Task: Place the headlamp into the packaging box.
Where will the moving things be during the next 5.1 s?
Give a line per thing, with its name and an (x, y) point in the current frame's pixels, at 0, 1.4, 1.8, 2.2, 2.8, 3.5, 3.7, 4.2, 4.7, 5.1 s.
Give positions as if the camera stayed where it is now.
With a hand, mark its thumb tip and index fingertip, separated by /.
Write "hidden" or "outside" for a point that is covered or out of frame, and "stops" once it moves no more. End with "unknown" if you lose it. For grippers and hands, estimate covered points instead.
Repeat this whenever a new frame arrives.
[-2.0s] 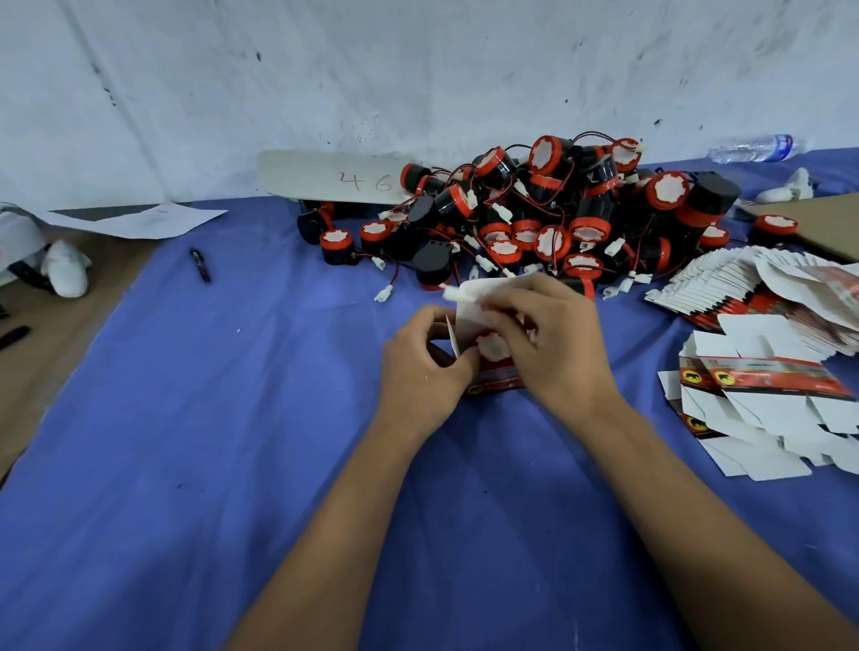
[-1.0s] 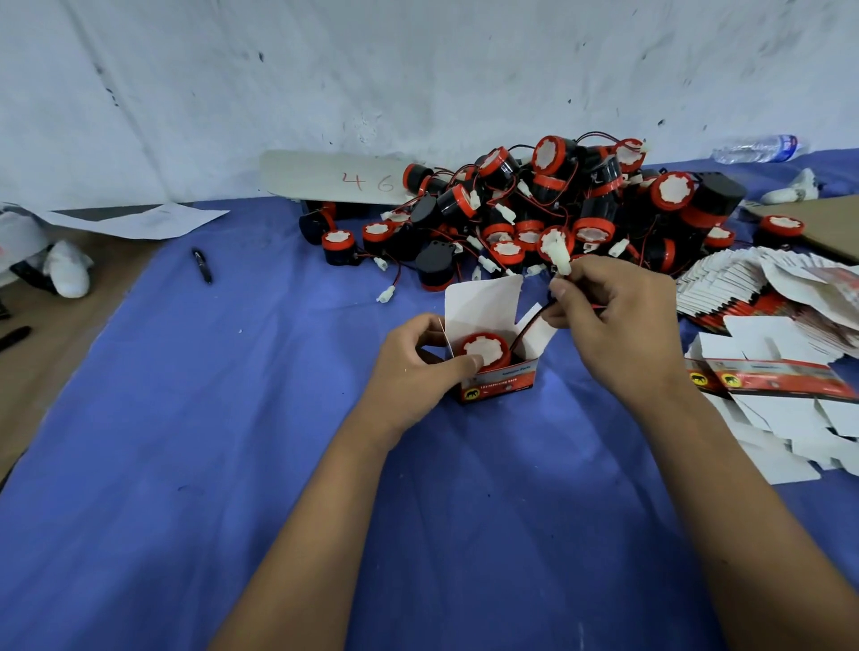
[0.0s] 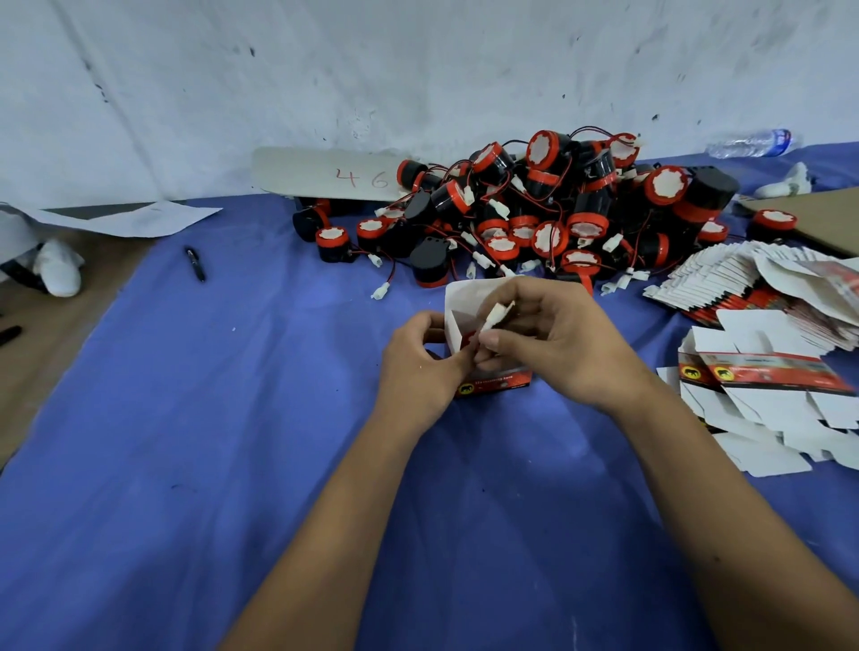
red and white packaging box: (489, 372) (482, 365) (476, 368) (473, 370) (476, 371) (478, 355) (473, 348) (476, 355) stops
left hand: (483, 337)/(466, 324) (463, 352)/(479, 332) (455, 348)/(476, 333) (459, 345)/(479, 332) (459, 345)/(479, 329) (441, 349)/(474, 325) (431, 340)/(465, 312) (431, 328)/(453, 312) (448, 350)/(469, 315) (454, 346)/(470, 320)
right hand: (489, 337)/(485, 324) (487, 354)/(467, 341) (475, 342)/(451, 331) (469, 330)/(463, 329) (471, 328)/(463, 329) (520, 325)/(484, 323) (513, 314)/(508, 310) (511, 333)/(491, 318) (496, 372)/(482, 329) (502, 362)/(493, 328)

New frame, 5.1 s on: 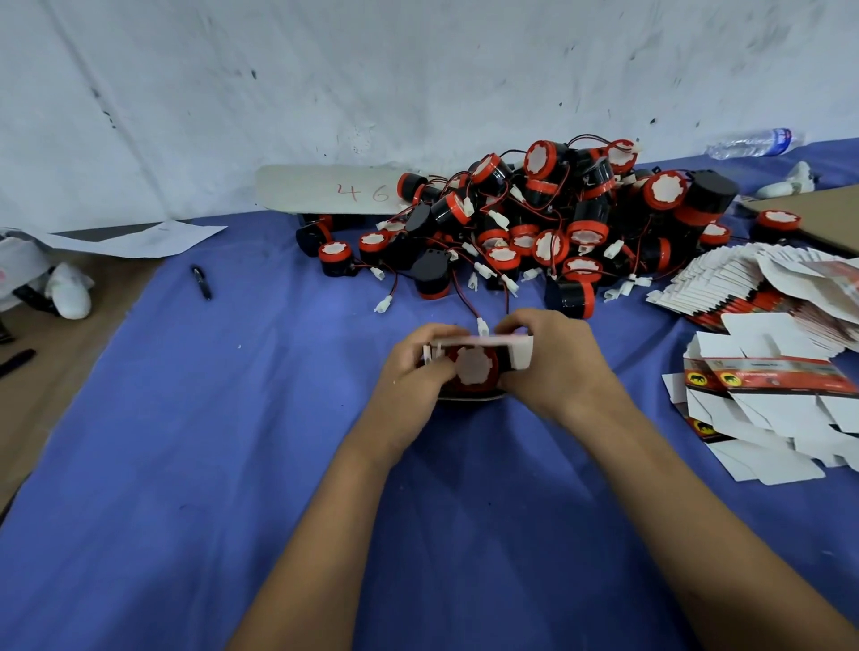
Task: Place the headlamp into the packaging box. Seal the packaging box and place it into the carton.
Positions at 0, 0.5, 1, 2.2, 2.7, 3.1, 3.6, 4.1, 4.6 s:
red and white packaging box: (474, 370) (464, 359) (473, 345) (461, 358) (442, 366) (450, 356) (448, 363) (465, 362) (468, 363)
red and black headlamp: (472, 366) (463, 353) (470, 340) hidden hidden hidden hidden hidden hidden
left hand: (457, 359)/(472, 333) (433, 341)/(442, 334) (424, 333)/(451, 326) (425, 336)/(446, 324) (399, 343)/(429, 324) (390, 312)/(431, 318) (421, 320)/(435, 319) (448, 328)/(459, 322) (456, 339)/(450, 312)
right hand: (506, 374)/(495, 340) (490, 372)/(479, 328) (496, 358)/(496, 321) (477, 351)/(467, 302) (449, 346)/(431, 326) (467, 336)/(445, 315) (464, 351)/(441, 329) (475, 338)/(471, 331) (473, 341)/(471, 331)

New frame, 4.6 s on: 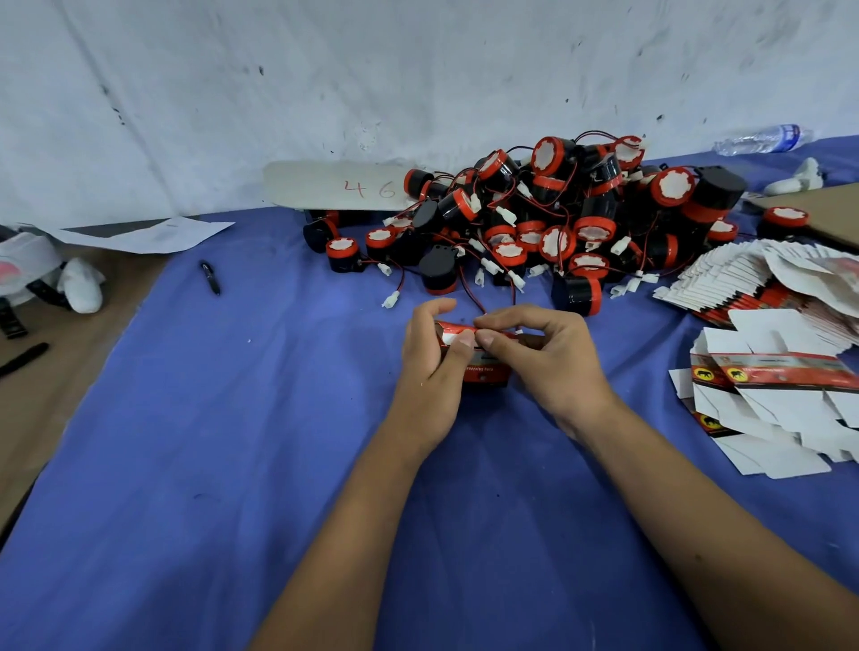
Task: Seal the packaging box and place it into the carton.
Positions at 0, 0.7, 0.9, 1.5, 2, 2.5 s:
red and white packaging box: (476, 357) (459, 355) (463, 354) (472, 352) stops
left hand: (465, 333)/(459, 307) (450, 324)/(458, 324) (452, 320)/(460, 326) (454, 329)/(469, 319) (454, 328)/(464, 330) (457, 329)/(467, 333)
right hand: (481, 335)/(480, 325) (493, 338)/(479, 328) (495, 335)/(482, 324) (483, 333)/(476, 324) (484, 339)/(494, 330) (472, 352)/(472, 333)

